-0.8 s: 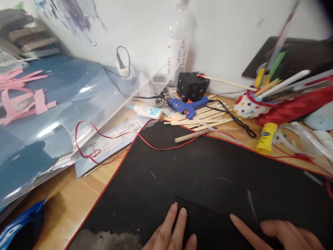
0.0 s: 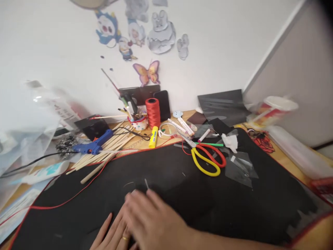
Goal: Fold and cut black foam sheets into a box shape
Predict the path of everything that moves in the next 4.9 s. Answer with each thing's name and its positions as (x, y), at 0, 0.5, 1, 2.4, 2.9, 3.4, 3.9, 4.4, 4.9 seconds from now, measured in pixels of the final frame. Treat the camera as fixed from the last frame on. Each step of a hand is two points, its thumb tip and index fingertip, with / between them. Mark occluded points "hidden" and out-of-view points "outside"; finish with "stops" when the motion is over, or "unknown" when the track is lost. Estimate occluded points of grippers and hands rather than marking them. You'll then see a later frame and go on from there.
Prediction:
black foam sheet: (169, 205) (168, 202) (158, 218) (159, 190) (171, 182) (176, 183) (169, 189) (169, 185) (170, 183)
right hand: (129, 246)/(124, 209) outside/(114, 232) (181, 220)/(165, 184) (189, 179)/(182, 161) (186, 178)/(180, 155) (194, 168)/(187, 160) (179, 199)/(173, 177) (180, 197)/(177, 173) (194, 169)/(183, 157)

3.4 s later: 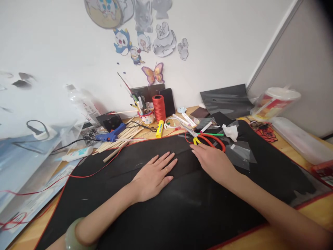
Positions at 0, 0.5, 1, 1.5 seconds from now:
black foam sheet: (178, 164) (172, 168) (172, 166) (173, 164)
left hand: (173, 177)/(179, 161) (172, 176)/(173, 156) stops
right hand: (194, 151)/(188, 146) (181, 176)/(176, 160) (181, 174)/(179, 156) (193, 151)/(184, 143)

